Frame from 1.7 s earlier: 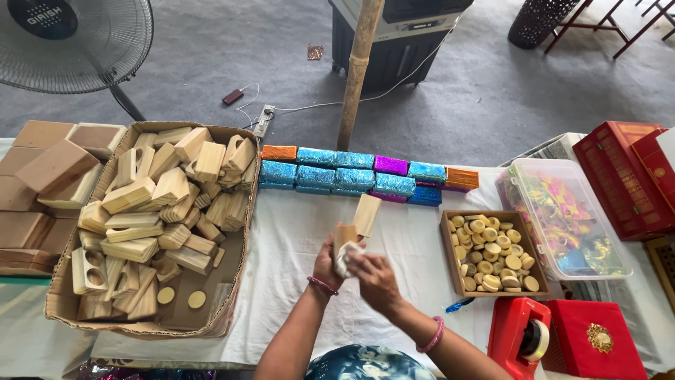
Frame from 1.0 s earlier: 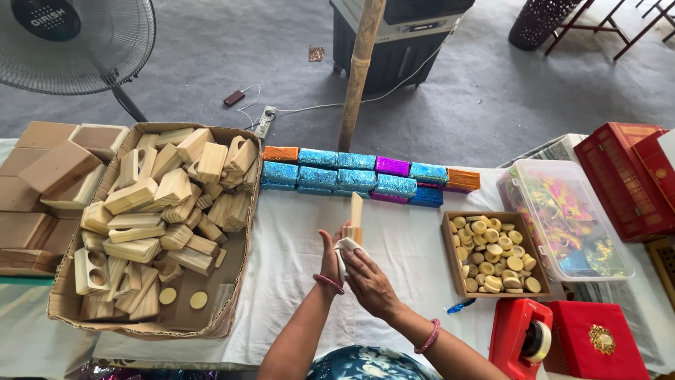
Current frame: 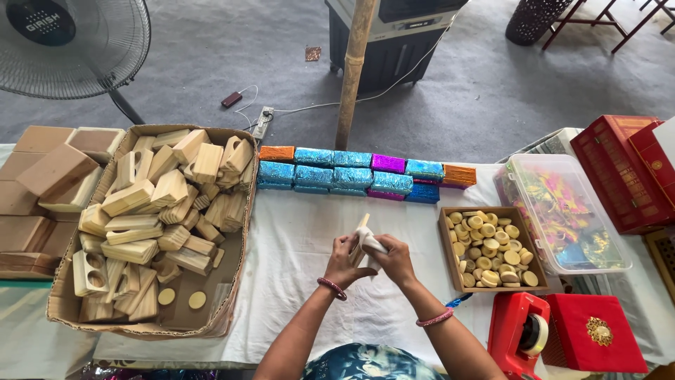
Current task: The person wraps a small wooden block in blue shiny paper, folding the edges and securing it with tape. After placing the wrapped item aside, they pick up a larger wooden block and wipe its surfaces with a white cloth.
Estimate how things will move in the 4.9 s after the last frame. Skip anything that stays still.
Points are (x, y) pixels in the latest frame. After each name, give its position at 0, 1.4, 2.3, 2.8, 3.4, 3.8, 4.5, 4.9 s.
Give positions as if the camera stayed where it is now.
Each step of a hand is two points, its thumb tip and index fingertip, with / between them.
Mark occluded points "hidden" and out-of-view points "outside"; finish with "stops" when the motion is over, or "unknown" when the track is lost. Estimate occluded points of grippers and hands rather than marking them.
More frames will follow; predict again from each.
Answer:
wooden block with swivel lid: (356, 249) (353, 255) (341, 232) (345, 236) (335, 246) (346, 246) (352, 245) (378, 234)
white cloth: (369, 242) (380, 224) (345, 252) (341, 260) (338, 278) (350, 270) (358, 262) (354, 244)
left hand: (376, 273)/(359, 233) (346, 244)/(357, 246) (326, 232)/(350, 230) (329, 237)/(351, 233) (313, 235)/(341, 236) (329, 236)/(350, 236) (333, 235)/(351, 229) (345, 239)/(361, 235)
right hand: (367, 250)/(367, 240) (383, 238)/(380, 225) (356, 271)/(350, 257) (343, 288)/(336, 274) (345, 291)/(344, 286) (354, 280)/(352, 275) (357, 280)/(358, 264) (352, 264)/(352, 247)

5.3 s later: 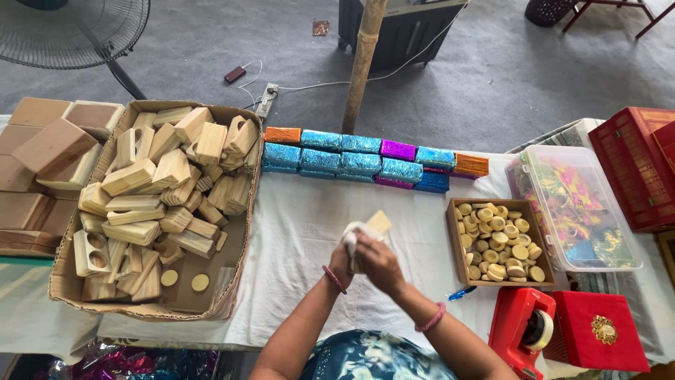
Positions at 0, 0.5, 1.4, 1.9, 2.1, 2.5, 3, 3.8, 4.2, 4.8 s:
wooden block with swivel lid: (377, 225) (352, 245) (359, 251) (364, 226) (366, 254) (369, 226) (355, 229) (353, 226) (360, 224) (362, 238)
white cloth: (354, 235) (384, 221) (384, 219) (348, 242) (370, 215) (379, 238) (375, 255) (362, 241) (369, 241) (370, 250)
left hand: (343, 230)/(360, 224) (333, 225)/(355, 221) (347, 229)/(368, 228) (339, 223)/(369, 231) (356, 230)/(368, 223) (371, 230)/(364, 216) (334, 223)/(351, 220) (346, 228)/(359, 222) (354, 228)/(362, 222) (361, 240)/(370, 237)
right hand: (359, 255)/(356, 244) (387, 240)/(384, 229) (388, 235)/(384, 227) (352, 268)/(347, 254) (366, 238)/(367, 225) (371, 249)/(368, 238) (374, 229)/(367, 228) (370, 246)/(366, 236) (369, 241)/(370, 232) (376, 256)/(371, 252)

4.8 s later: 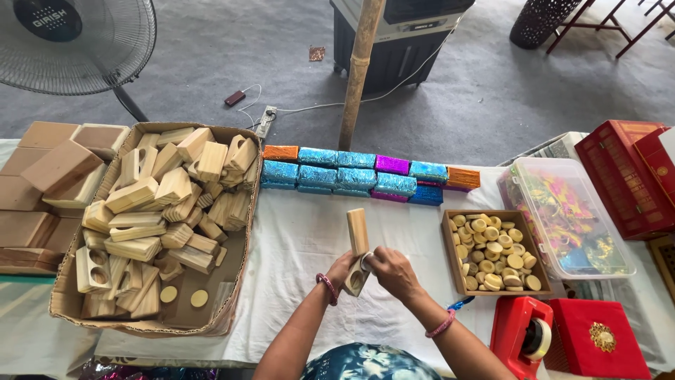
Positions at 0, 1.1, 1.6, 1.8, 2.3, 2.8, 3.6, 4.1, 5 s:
wooden block with swivel lid: (359, 250) (346, 239) (349, 245) (356, 245) (357, 253) (359, 258) (353, 252) (356, 257) (371, 299)
white cloth: (366, 261) (349, 268) (349, 274) (355, 275) (365, 263) (364, 268) (362, 266) (369, 284) (381, 224)
left hand: (357, 252)/(366, 249) (339, 239)/(350, 236) (340, 246)/(352, 243) (344, 246)/(350, 238) (356, 258)/(364, 252) (353, 259)/(361, 258) (347, 254)/(356, 252) (346, 259)/(356, 254) (378, 281)/(383, 287)
right hand: (372, 266)/(367, 262) (357, 271)/(352, 269) (356, 281)/(350, 278) (356, 276)/(354, 271) (366, 268)/(363, 262) (367, 273)/(365, 267) (362, 270)/(360, 263) (366, 274)/(363, 264) (374, 240)/(384, 217)

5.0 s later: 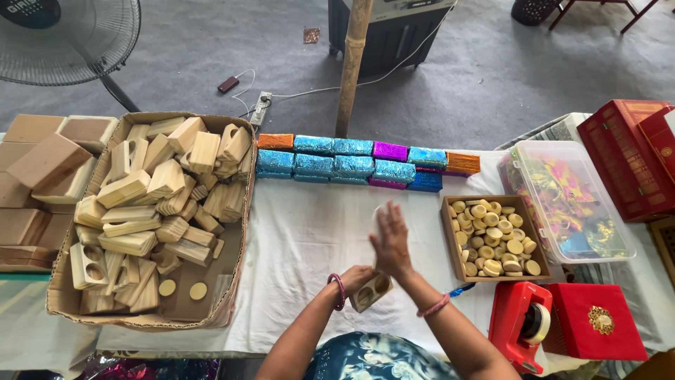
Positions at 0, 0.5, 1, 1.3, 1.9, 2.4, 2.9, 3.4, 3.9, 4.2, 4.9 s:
wooden block with swivel lid: (370, 290) (364, 263) (357, 263) (365, 249) (367, 246) (365, 245) (372, 230) (348, 235) (353, 242) (358, 236) (350, 231)
white cloth: (379, 216) (392, 218) (377, 233) (370, 228) (375, 217) (376, 222) (366, 240) (372, 273) (365, 268) (358, 250) (350, 260)
left hand: (377, 272)/(382, 279) (363, 254)/(360, 248) (368, 273)/(359, 251) (360, 262)/(353, 247) (356, 255)/(356, 238) (353, 257)/(355, 237) (355, 259)/(358, 235) (354, 245)/(332, 234) (345, 238)/(354, 240) (349, 235)/(360, 242) (344, 230)/(349, 225)
right hand: (372, 233)/(382, 209) (393, 219)/(393, 214) (380, 233)/(378, 228) (373, 246)/(364, 236) (373, 241)/(366, 224) (375, 243)/(368, 231) (370, 254)/(365, 241) (366, 267)/(362, 253) (359, 259)/(361, 250) (359, 266)/(355, 260) (354, 270)/(350, 262)

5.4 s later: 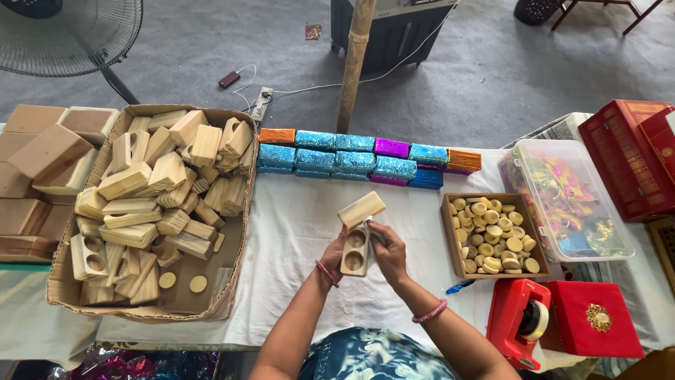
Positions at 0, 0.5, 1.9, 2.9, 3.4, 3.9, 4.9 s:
wooden block with swivel lid: (356, 241) (351, 233) (362, 245) (351, 262) (355, 228) (352, 214) (365, 234)
white cloth: (372, 232) (358, 229) (369, 240) (379, 240) (339, 263) (353, 238) (374, 244)
left hand: (341, 224)/(361, 224) (345, 225)/(359, 225) (368, 262)/(373, 245) (342, 242)/(366, 248) (341, 224)/(363, 227) (338, 219)/(364, 220) (355, 225)/(366, 234)
right hand: (370, 238)/(367, 225) (364, 246)/(361, 234) (372, 239)/(370, 239) (381, 242)/(377, 232) (345, 275)/(339, 259) (350, 259)/(358, 226) (371, 247)/(372, 232)

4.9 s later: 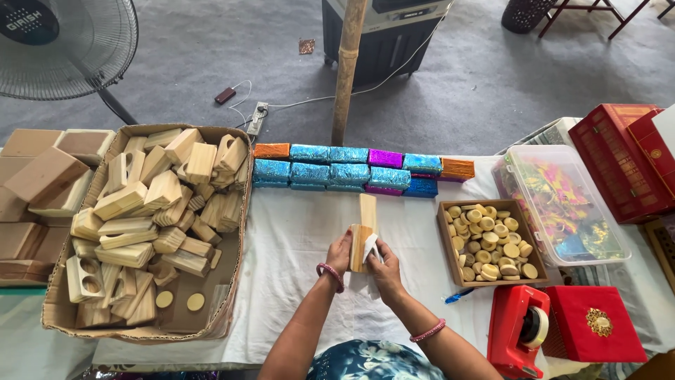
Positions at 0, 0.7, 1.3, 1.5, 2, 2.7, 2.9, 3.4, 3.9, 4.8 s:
wooden block with swivel lid: (362, 241) (349, 231) (347, 229) (348, 238) (350, 237) (356, 258) (360, 260) (357, 260) (357, 224) (357, 242)
white cloth: (370, 249) (365, 250) (366, 271) (372, 266) (359, 249) (374, 241) (376, 217) (366, 218) (349, 239) (359, 252)
left hand: (352, 231)/(363, 240) (333, 229)/(336, 221) (354, 233)/(344, 221) (350, 233)/(345, 218) (351, 239)/(360, 235) (346, 237)/(365, 239) (348, 238)/(370, 242) (347, 237)/(371, 247) (341, 231)/(366, 234) (350, 235)/(362, 234)
right hand: (368, 252)/(369, 237) (362, 255)/(368, 238) (354, 269)/(362, 251) (375, 243)/(374, 237) (359, 260)/(355, 252) (377, 238)/(375, 224) (365, 241)/(377, 217) (365, 243)/(365, 218) (358, 260)/(347, 246) (363, 259)/(358, 248)

